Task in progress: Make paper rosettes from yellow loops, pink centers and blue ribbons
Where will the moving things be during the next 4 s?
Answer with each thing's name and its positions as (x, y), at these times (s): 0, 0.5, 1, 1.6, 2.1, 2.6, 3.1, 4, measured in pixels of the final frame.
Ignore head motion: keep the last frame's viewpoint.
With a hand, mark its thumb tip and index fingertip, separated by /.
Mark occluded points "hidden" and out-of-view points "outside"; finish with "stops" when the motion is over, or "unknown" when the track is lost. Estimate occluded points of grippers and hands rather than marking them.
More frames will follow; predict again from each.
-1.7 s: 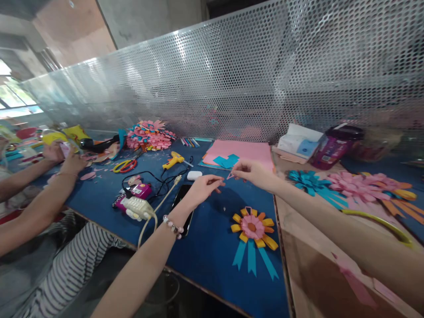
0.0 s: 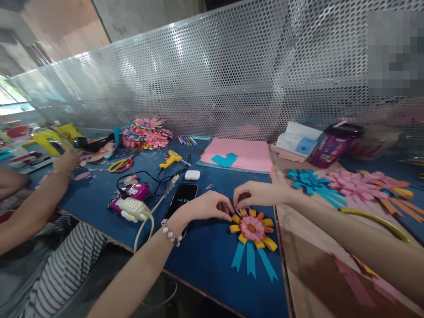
left hand: (234, 222)/(235, 214) (234, 222)/(236, 215) (234, 223)/(235, 215) (236, 214)/(234, 214) (238, 209)/(237, 208) stops
right hand: (237, 208)/(237, 209) (240, 207)/(237, 209) (237, 206)/(235, 209) (238, 206)/(233, 206) (249, 191)/(245, 192) (282, 230)/(275, 227) stops

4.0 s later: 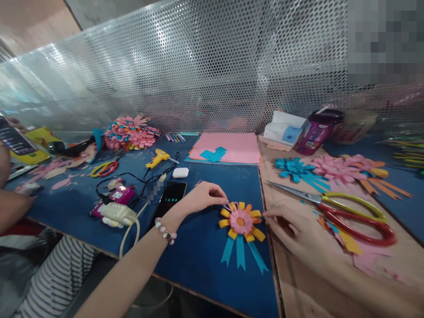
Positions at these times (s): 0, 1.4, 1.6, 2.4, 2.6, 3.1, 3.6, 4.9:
left hand: (228, 203)/(227, 203) (228, 202)/(227, 203) (228, 203)/(228, 204) (228, 202)/(228, 203) (227, 201)/(226, 203) (227, 202)/(227, 204) (227, 203)/(227, 204) (201, 181)/(202, 177)
right hand: (270, 218)/(262, 218) (254, 239)/(239, 223) stops

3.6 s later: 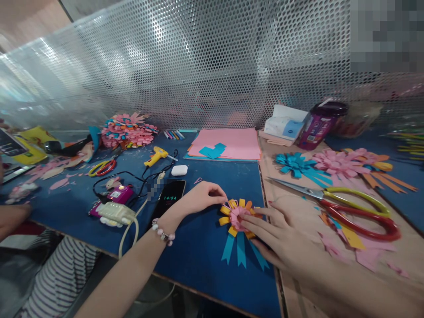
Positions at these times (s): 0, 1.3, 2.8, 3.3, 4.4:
small pink paper loop: (227, 204) (220, 198) stops
small pink paper loop: (198, 180) (198, 179) (220, 201) (216, 200) (212, 200)
left hand: (227, 200)/(227, 201) (200, 178)/(202, 175) (218, 200)/(219, 198) (215, 197)/(215, 196) (211, 193)/(221, 194)
right hand: (254, 236)/(239, 222) (254, 235)/(240, 223) (256, 234)/(240, 221) (242, 197)/(239, 197) (234, 194)/(236, 195)

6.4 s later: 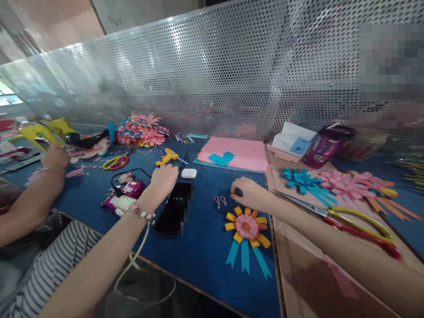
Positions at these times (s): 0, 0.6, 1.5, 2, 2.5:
yellow hot glue gun: (168, 157) (168, 157) (171, 156) (183, 144) (204, 122)
left hand: (176, 176)/(176, 174) (171, 181)/(174, 181) (171, 162)/(169, 160) unknown
right hand: (233, 195)/(234, 196) (235, 191)/(232, 192) (265, 203)/(257, 205) (277, 205)/(269, 207) (203, 135)/(198, 135)

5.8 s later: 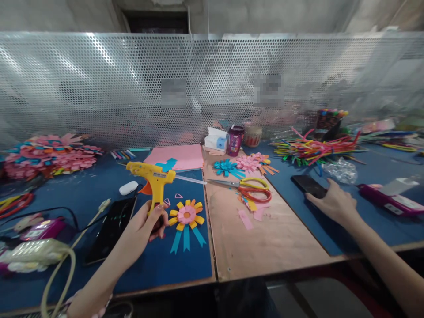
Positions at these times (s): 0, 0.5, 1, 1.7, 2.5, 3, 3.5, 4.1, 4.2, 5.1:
yellow hot glue gun: (154, 179) (155, 178) (154, 180) (222, 220) (225, 205) (210, 203) (210, 204) (210, 205) (210, 205) (212, 202)
yellow paper loop: (180, 206) (180, 206) (180, 206) (180, 206) (181, 193) (175, 187) stops
dark smartphone with colorful screen: (309, 186) (283, 185) (275, 187) stops
left hand: (163, 206)/(166, 205) (165, 204)/(166, 203) (164, 206)/(166, 206) (183, 237)/(182, 248) (185, 188)/(183, 186) (178, 179)/(175, 178) stops
right hand: (306, 190)/(326, 177) (286, 192)/(287, 183) (298, 192)/(297, 181) (204, 223)/(196, 222) (211, 205)/(205, 211) (194, 204)/(199, 221) unknown

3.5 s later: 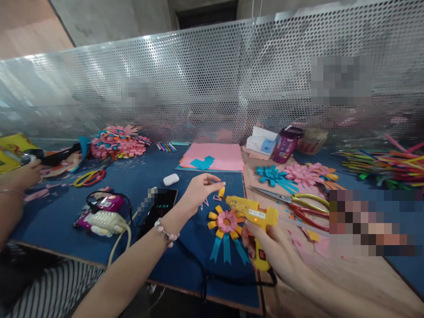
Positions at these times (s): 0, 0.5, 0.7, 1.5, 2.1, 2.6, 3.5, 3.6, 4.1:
yellow hot glue gun: (256, 218) (256, 219) (256, 219) (259, 216) (235, 68) (189, 121) (146, 172) stops
yellow paper loop: (221, 192) (221, 191) (221, 192) (220, 191) (143, 139) (148, 144) (206, 174) (216, 181) (236, 188)
left hand: (225, 184)/(221, 182) (224, 184)/(220, 182) (224, 183)/(220, 182) (223, 183)/(220, 181) (135, 134)/(134, 134) (138, 138)/(138, 143) (205, 167)/(195, 161) (216, 173)/(207, 167) (232, 209)/(225, 203)

